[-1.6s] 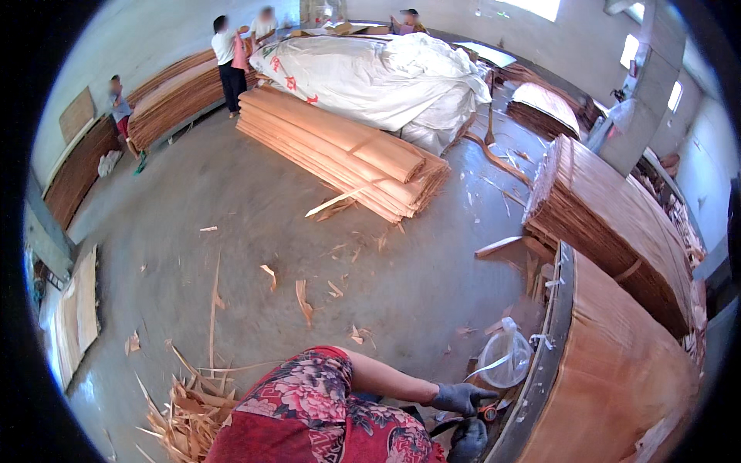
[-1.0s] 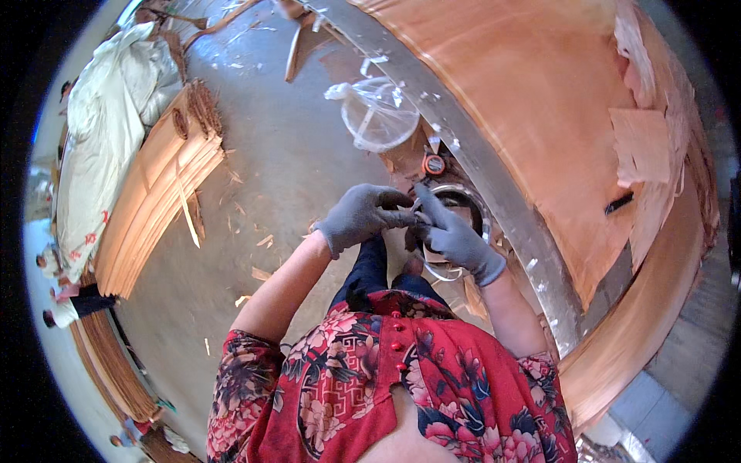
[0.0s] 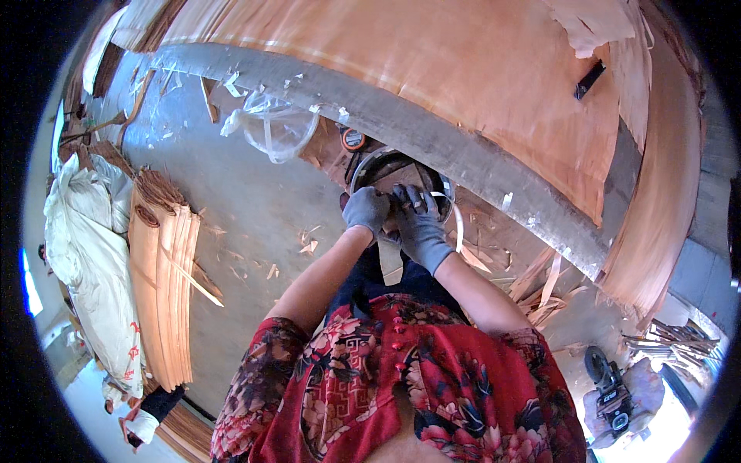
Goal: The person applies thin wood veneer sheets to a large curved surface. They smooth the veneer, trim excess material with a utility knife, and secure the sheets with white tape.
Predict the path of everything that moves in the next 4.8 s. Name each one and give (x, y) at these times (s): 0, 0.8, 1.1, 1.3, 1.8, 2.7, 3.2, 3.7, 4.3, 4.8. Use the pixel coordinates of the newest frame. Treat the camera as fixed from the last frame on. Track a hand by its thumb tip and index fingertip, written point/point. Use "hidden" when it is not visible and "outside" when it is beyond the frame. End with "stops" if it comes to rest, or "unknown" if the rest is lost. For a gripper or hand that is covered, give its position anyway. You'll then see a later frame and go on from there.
white paper tape strip: (456, 220) (324, 256) (397, 286) (422, 274) (537, 268) (643, 266) (674, 189) (694, 128) (683, 75) (669, 38)
left hand: (385, 196)/(378, 199) (312, 290)/(310, 287) (391, 296)/(380, 293) (382, 250)/(375, 250) (470, 223)/(460, 226) (646, 258)/(639, 250) (660, 169)/(651, 169) (663, 111)/(657, 111) (657, 72)/(654, 75) (650, 55)/(644, 33)
right hand: (390, 231)/(390, 200) (351, 289)/(337, 253) (403, 305)/(398, 295) (456, 310)/(452, 305) (581, 313)/(580, 312) (647, 268)/(644, 261) (676, 191)/(672, 187) (698, 131)/(696, 130) unknown

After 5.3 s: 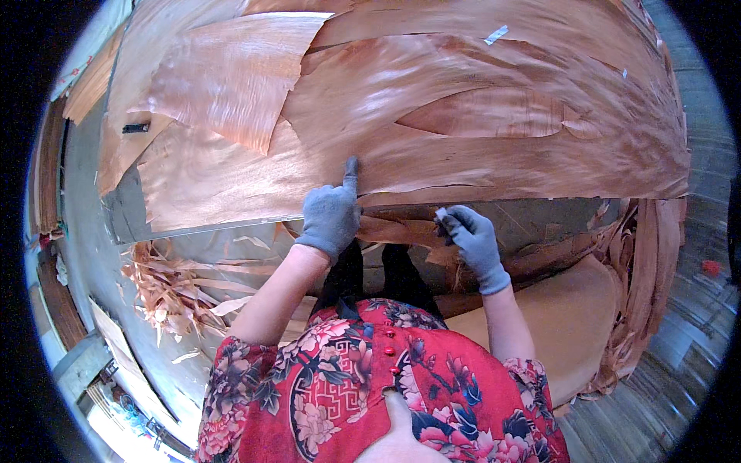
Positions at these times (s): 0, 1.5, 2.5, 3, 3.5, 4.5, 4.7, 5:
white paper tape strip: (442, 216) (406, 242) (357, 274) (340, 235) (364, 205) (413, 133) (424, 156) (422, 148)
left hand: (351, 205)/(348, 157) (400, 236)/(405, 201) (343, 259)/(345, 248) (310, 218)/(310, 207) (368, 171)/(352, 138) (394, 156)/(385, 105) (409, 159)/(414, 117) (407, 156)/(414, 116)
right hand: (444, 216)/(441, 220) (411, 257)/(408, 246) (347, 260)/(339, 248) (348, 225)/(349, 231) (362, 212)/(367, 215) (415, 132)/(409, 147) (414, 131)/(410, 148) (426, 155)/(427, 173)

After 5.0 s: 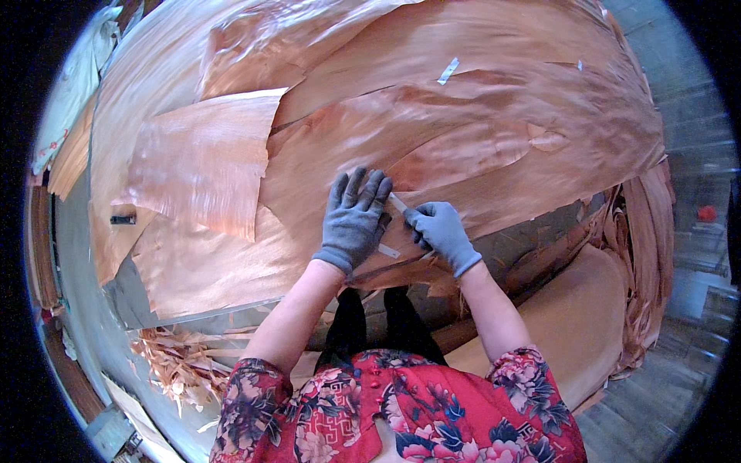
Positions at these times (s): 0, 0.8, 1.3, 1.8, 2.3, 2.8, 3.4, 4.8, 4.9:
white paper tape strip: (399, 205) (539, 210) (527, 183) (534, 153) (531, 160) (553, 172) (563, 150) (559, 223) (553, 227)
left hand: (387, 216)/(385, 176) (408, 181)/(389, 134) (521, 180)/(515, 168) (528, 128)/(530, 125) (534, 127)/(531, 95) (537, 149)/(535, 112) (539, 146)/(541, 117) (573, 152)/(578, 123) (574, 153)/(578, 124)
right hand: (405, 211)/(410, 227) (539, 208)/(530, 213) (532, 189)/(523, 194) (536, 170)/(532, 181) (527, 167)/(527, 181) (558, 175)/(557, 184) (557, 150)/(561, 158) (555, 182)/(553, 186) (552, 186)/(549, 191)

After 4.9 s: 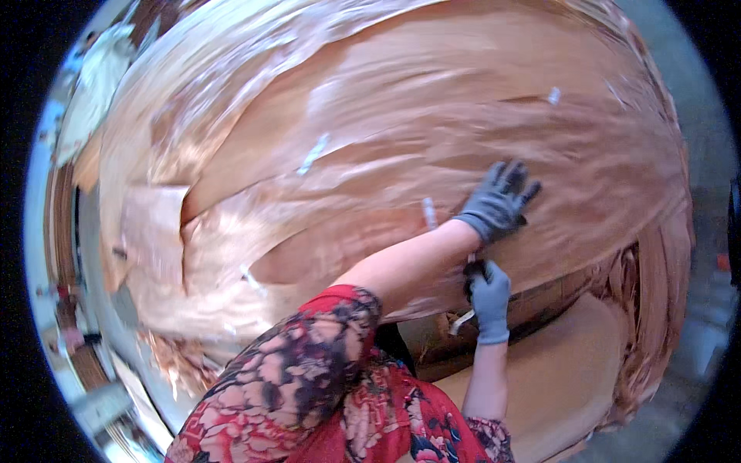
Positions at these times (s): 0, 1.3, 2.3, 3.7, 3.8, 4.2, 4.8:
white paper tape strip: (462, 321) (364, 297) (351, 264) (404, 320) (438, 311) (520, 315) (411, 283)
left hand: (525, 223)/(536, 184) (306, 246)/(309, 221) (332, 256)/(316, 214) (298, 276)/(291, 241) (298, 273)/(291, 238) (278, 275)/(254, 235) (173, 244)/(143, 253)
right hand: (474, 270)/(471, 276) (323, 223)/(344, 233) (354, 270)/(367, 279) (449, 293)/(441, 292) (489, 284)/(477, 287) (565, 312)/(553, 318) (454, 249)/(442, 244)

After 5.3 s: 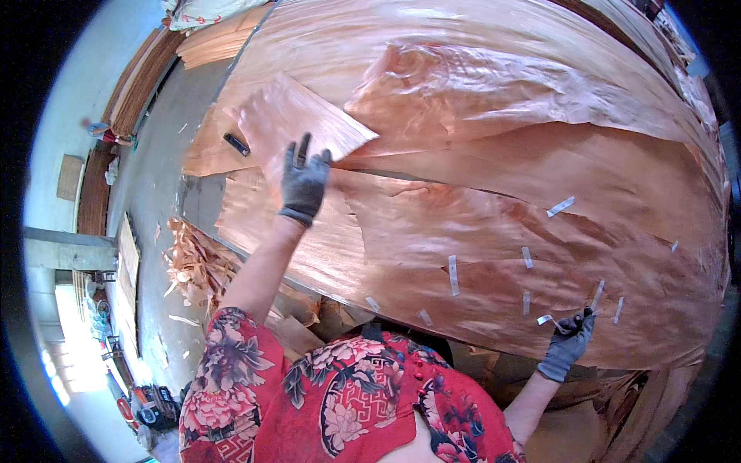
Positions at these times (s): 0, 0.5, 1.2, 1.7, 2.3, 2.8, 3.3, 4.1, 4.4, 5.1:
white paper tape strip: (546, 319) (536, 328) (289, 186) (286, 178) (321, 172) (321, 179) (482, 251) (508, 255) (497, 211) (496, 200)
small rectangular veneer sheet: (295, 125) (240, 90) (264, 107) stops
left hand: (323, 165)/(328, 152) (260, 84)/(242, 58) (282, 197)/(276, 173) (285, 189)/(284, 166) (291, 192)/(288, 165) (311, 194)/(318, 169) (310, 183)/(306, 151) (466, 192)/(463, 142) (467, 190)/(460, 140) (467, 205)/(490, 189)
right hand: (593, 317)/(588, 308) (575, 327)/(577, 312) (286, 193)/(289, 203) (284, 176)/(286, 191) (323, 174)/(324, 187) (321, 180)/(333, 194) (481, 253)/(476, 255) (505, 256)/(499, 256) (498, 218)/(492, 222) (490, 199)/(501, 208)

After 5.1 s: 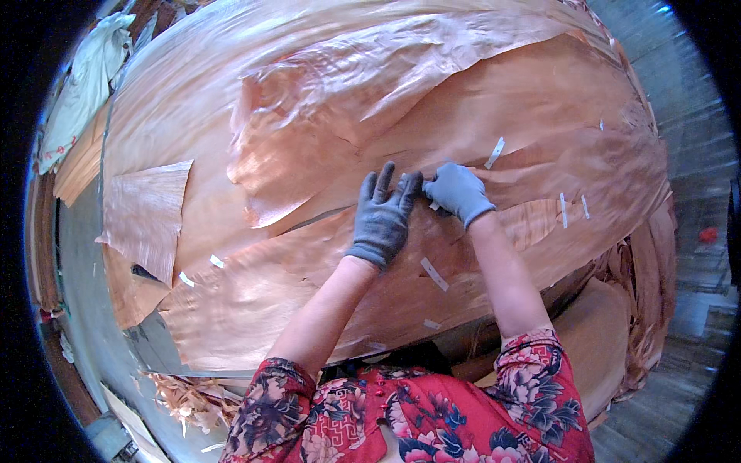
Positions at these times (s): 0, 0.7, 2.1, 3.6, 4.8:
white paper tape strip: (426, 182) (428, 208) hidden hidden hidden
small rectangular veneer sheet: (148, 218) (148, 218) (148, 218) (136, 218) (175, 333)
left hand: (403, 204)/(418, 176) (417, 206)/(428, 184) (354, 260)/(336, 225) (175, 316)/(152, 318) (183, 350)/(194, 353)
right hand: (421, 184)/(434, 186) (430, 220)/(435, 225) (443, 172)/(464, 178) (178, 245)/(172, 237) (190, 310)/(177, 302)

